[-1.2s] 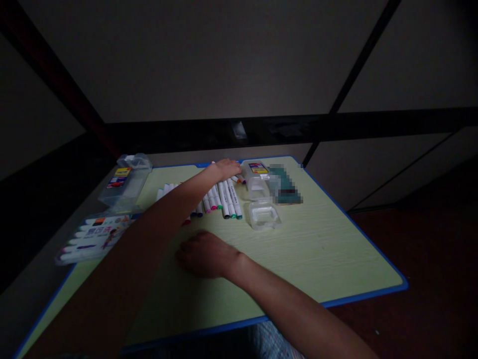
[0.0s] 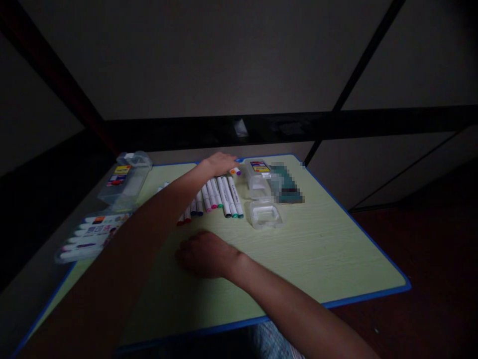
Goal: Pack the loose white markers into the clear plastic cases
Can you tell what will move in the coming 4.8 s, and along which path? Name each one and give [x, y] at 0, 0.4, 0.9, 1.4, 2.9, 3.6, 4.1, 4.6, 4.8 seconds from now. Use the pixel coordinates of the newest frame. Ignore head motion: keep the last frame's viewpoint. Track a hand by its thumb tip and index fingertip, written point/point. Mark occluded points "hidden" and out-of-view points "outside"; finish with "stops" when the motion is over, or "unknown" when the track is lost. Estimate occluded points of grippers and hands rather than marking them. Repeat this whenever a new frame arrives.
white marker with purple end: [235, 168] [232, 176] [242, 189] [241, 202] [244, 198] [240, 193] stops
white marker with orange end: [229, 171] [226, 179] [237, 191] hidden [239, 200] [234, 196] stops
row of white markers: [204, 198] [204, 198] [204, 198] [204, 198] [196, 193] [195, 194] [193, 192] [197, 198] [196, 197]
left hand: [232, 168]/[235, 169] [232, 177]/[234, 179] [242, 187]/[247, 193] [242, 195]/[243, 199] [243, 223]/[251, 199] [243, 216]/[245, 199] [232, 212]/[236, 192] [187, 226]/[188, 199] [189, 231]/[190, 205]

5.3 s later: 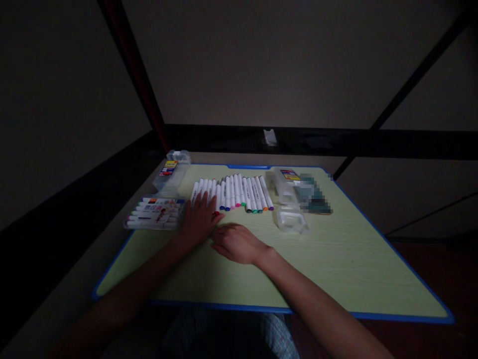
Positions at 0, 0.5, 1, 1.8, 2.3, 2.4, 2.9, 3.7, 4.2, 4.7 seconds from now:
white marker with purple end: [266, 193] [266, 193] [266, 193] [264, 187] [264, 187] [264, 187] [263, 184] [264, 192] stops
left hand: [222, 215]/[215, 197] [223, 205]/[216, 191] [219, 212]/[217, 196] [223, 209]/[223, 196] [222, 207]/[224, 199] [221, 207]/[225, 201] [220, 209]/[224, 207] [193, 175]/[197, 172] [194, 186]/[195, 182] [195, 189]/[195, 183]
right hand: [214, 247]/[217, 246] [213, 247]/[219, 247] [228, 215]/[231, 218] [248, 204]/[254, 193] [247, 204]/[252, 194] [247, 204]/[252, 194] [244, 203]/[246, 193] [214, 238]/[221, 241] stops

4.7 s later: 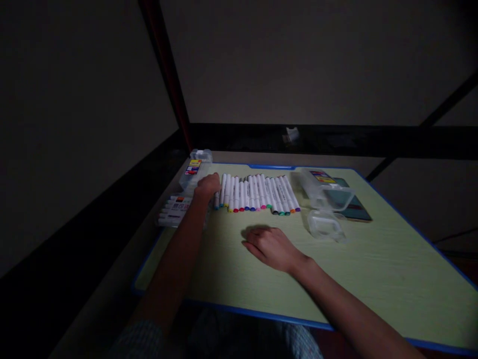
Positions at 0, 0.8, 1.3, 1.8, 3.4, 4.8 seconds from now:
white marker with turquoise end: hidden [223, 178] [243, 179] [283, 185] [287, 202] [291, 202]
left hand: [217, 187]/[217, 181] [224, 179]/[222, 180] [245, 174]/[245, 171] [273, 174]/[276, 176] [276, 193]/[286, 199] unknown
right hand: [244, 243]/[248, 245] [245, 244]/[250, 247] [246, 237]/[253, 244] [278, 201]/[281, 209] [286, 204]/[279, 196] [283, 205]/[283, 198]

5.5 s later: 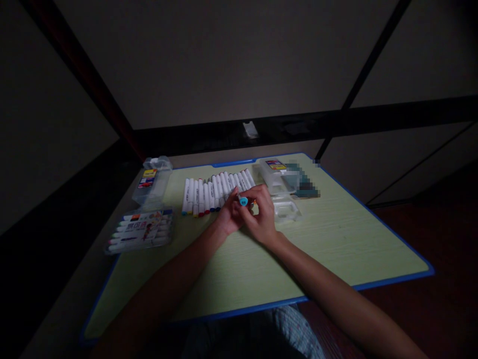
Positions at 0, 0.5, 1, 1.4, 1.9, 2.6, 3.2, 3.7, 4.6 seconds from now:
white marker with turquoise end: [243, 199] [242, 201] [242, 201] [243, 204] [252, 198] [308, 189] [284, 188] [277, 191] [272, 186]
right hand: [239, 203]/[238, 201] [238, 203]/[239, 202] [238, 205]/[238, 204] [239, 207]/[237, 205] [248, 201]/[247, 197] [302, 192]/[307, 187] [281, 193]/[281, 189] [278, 197]/[274, 191] [279, 199]/[273, 186]

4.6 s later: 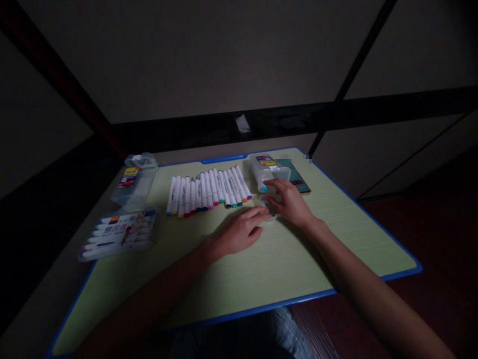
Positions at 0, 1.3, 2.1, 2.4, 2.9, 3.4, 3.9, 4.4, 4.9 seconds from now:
left hand: [261, 228]/[272, 218] [261, 228]/[272, 219] [261, 228]/[272, 220] [261, 229]/[272, 219] [260, 228]/[272, 219] [260, 228]/[265, 222] [261, 227]/[267, 216] [258, 224]/[258, 229] [261, 225]/[256, 228]
right hand: [268, 197]/[263, 184] [269, 197]/[261, 185] [271, 197]/[263, 185] [272, 196]/[262, 186] [272, 190]/[266, 187] [251, 221]/[261, 229] [251, 222]/[260, 229] [253, 220]/[262, 228] [254, 219]/[263, 227]

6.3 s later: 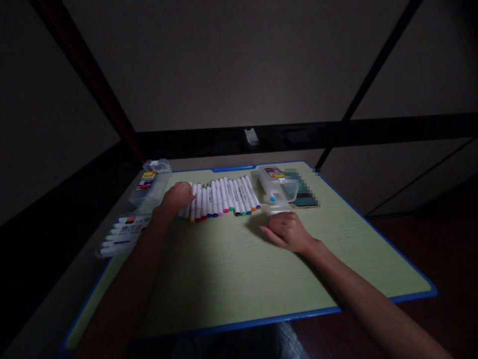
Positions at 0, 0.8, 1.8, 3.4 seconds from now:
white marker with yellow end: [193, 203] [193, 203] [191, 204] [263, 214]
left hand: [192, 196]/[190, 197] [193, 196]/[190, 198] [194, 197]/[188, 200] [254, 206]/[255, 212]

